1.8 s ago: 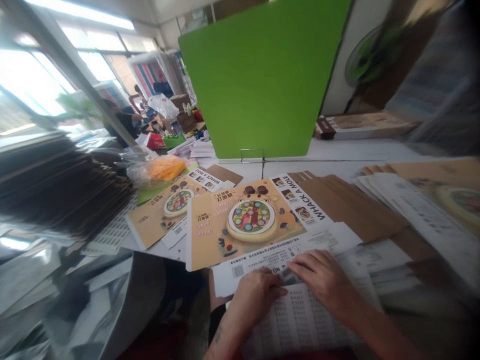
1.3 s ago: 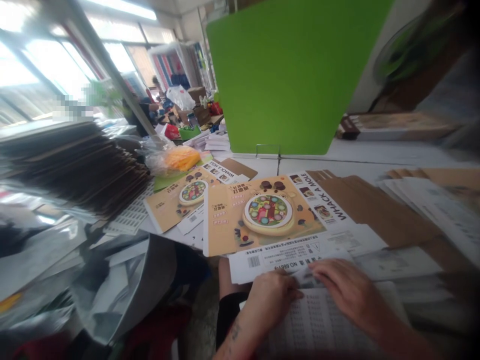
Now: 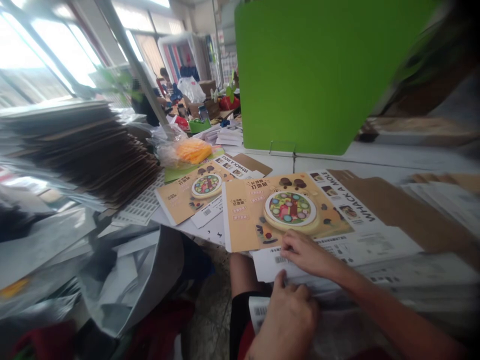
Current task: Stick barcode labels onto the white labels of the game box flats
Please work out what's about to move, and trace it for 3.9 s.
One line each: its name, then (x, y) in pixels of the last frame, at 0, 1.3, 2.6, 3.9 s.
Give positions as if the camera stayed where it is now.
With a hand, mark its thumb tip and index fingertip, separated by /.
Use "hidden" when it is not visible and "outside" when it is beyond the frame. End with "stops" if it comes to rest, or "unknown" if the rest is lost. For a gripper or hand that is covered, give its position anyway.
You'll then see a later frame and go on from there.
white barcode sticker sheets: (330, 322) (322, 318) (351, 308) (351, 310)
left hand: (316, 308)/(309, 311) (313, 305)/(304, 298) (330, 291)/(330, 297) (331, 290)/(324, 297)
right hand: (282, 249)/(287, 255) (282, 252)/(282, 244) (350, 283)/(335, 281) (365, 289)/(356, 286)

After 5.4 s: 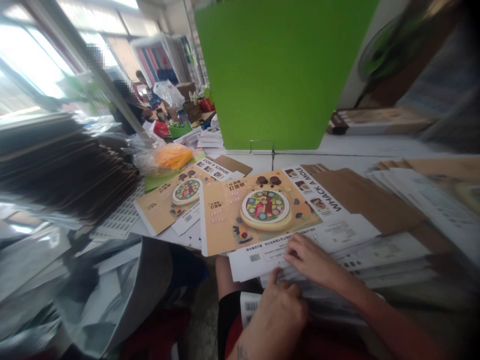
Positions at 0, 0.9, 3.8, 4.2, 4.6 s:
white barcode sticker sheets: (315, 310) (313, 308) (341, 304) (336, 296) (332, 285)
Whack-a-Mole box flat: (454, 200) (454, 200) (293, 212) stops
left hand: (308, 312)/(301, 314) (300, 300)/(297, 307) (324, 310)/(315, 310) (316, 301)/(310, 306) (307, 279)/(305, 289)
right hand: (288, 253)/(291, 259) (289, 255)/(290, 260) (382, 244)/(353, 239) (385, 236)/(355, 226) (354, 256)/(334, 248)

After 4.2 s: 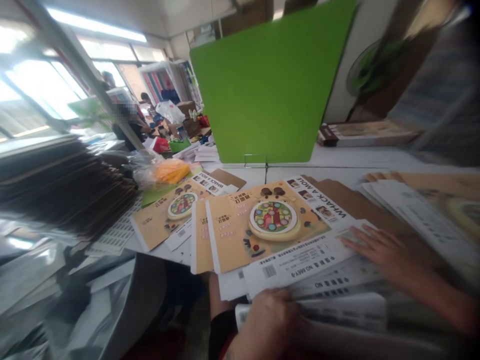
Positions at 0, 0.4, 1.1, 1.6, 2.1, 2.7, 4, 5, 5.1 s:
white barcode sticker sheets: (323, 318) (314, 306) (314, 327) (311, 324) (315, 326) (320, 335) (318, 330) (311, 328) (312, 324)
left hand: (303, 323)/(296, 329) (293, 299)/(290, 311) (294, 312)/(292, 316) (296, 314)/(295, 314) (295, 321)/(289, 325) (309, 340)/(303, 346) (305, 329)/(298, 331) (297, 324)/(288, 326) (295, 312)/(288, 319)
right hand: (374, 252)/(345, 242) (334, 276)/(315, 267) (302, 278)/(293, 281) (302, 287)/(294, 290) (315, 275)/(313, 278) (274, 259)/(279, 265) (273, 262)/(276, 267) (302, 256)/(300, 255) (312, 265)/(309, 266)

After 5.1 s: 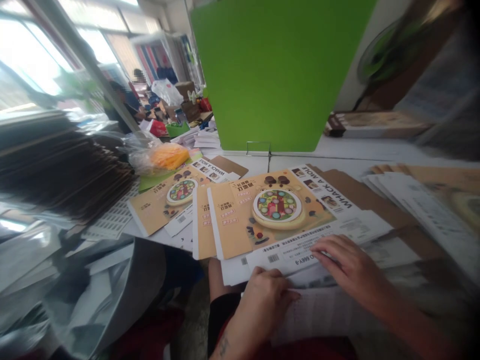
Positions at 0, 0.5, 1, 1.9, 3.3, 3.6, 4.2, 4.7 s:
white barcode sticker sheets: (315, 308) (314, 302) (316, 300) (326, 313) (332, 319) (332, 319) (332, 319) (336, 317)
left hand: (297, 297)/(290, 303) (298, 289)/(296, 292) (289, 276)/(282, 289) (311, 308)/(306, 317) (321, 316)/(311, 320) (321, 316)/(311, 321) (319, 314)/(311, 319) (323, 314)/(315, 318)
right hand: (318, 252)/(314, 254) (320, 275)/(308, 273) (324, 275)/(311, 265) (338, 263)/(336, 262) (308, 252)/(312, 258) stops

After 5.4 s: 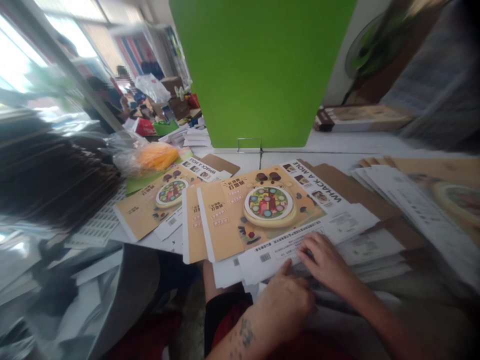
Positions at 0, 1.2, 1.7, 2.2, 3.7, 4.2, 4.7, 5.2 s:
white barcode sticker sheets: (326, 310) (343, 318) (340, 320) (339, 321) (321, 297) (321, 298) (321, 298) (316, 299)
Whack-a-Mole box flat: (446, 202) outside hidden hidden (275, 209) stops
left hand: (315, 310)/(307, 310) (310, 309)/(304, 314) (309, 309)/(303, 317) (312, 319)/(307, 327) (294, 279)/(294, 290) (294, 279)/(296, 288) stops
right hand: (301, 250)/(303, 256) (432, 241)/(446, 241) unknown

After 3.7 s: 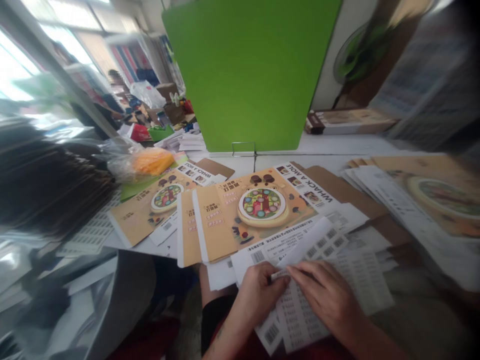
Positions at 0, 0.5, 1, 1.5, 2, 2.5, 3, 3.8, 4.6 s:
white barcode sticker sheets: (311, 295) (311, 296) (311, 296) (306, 297) (316, 311) (318, 311) (318, 311) (316, 305) (304, 301)
left hand: (286, 278)/(286, 289) (286, 278)/(288, 287) (286, 278)/(289, 286) (289, 280)/(291, 287) (304, 314)/(296, 318) (306, 314)/(297, 316) (306, 313)/(299, 315) (307, 308)/(299, 309) (281, 287)/(279, 295)
right hand: (303, 276)/(288, 267) (300, 274)/(292, 270) (300, 279)/(288, 271) (308, 267)/(304, 267) (292, 247)/(298, 254) (290, 249)/(295, 255) (290, 250)/(295, 255) (292, 251)/(295, 255) (310, 243)/(305, 243)

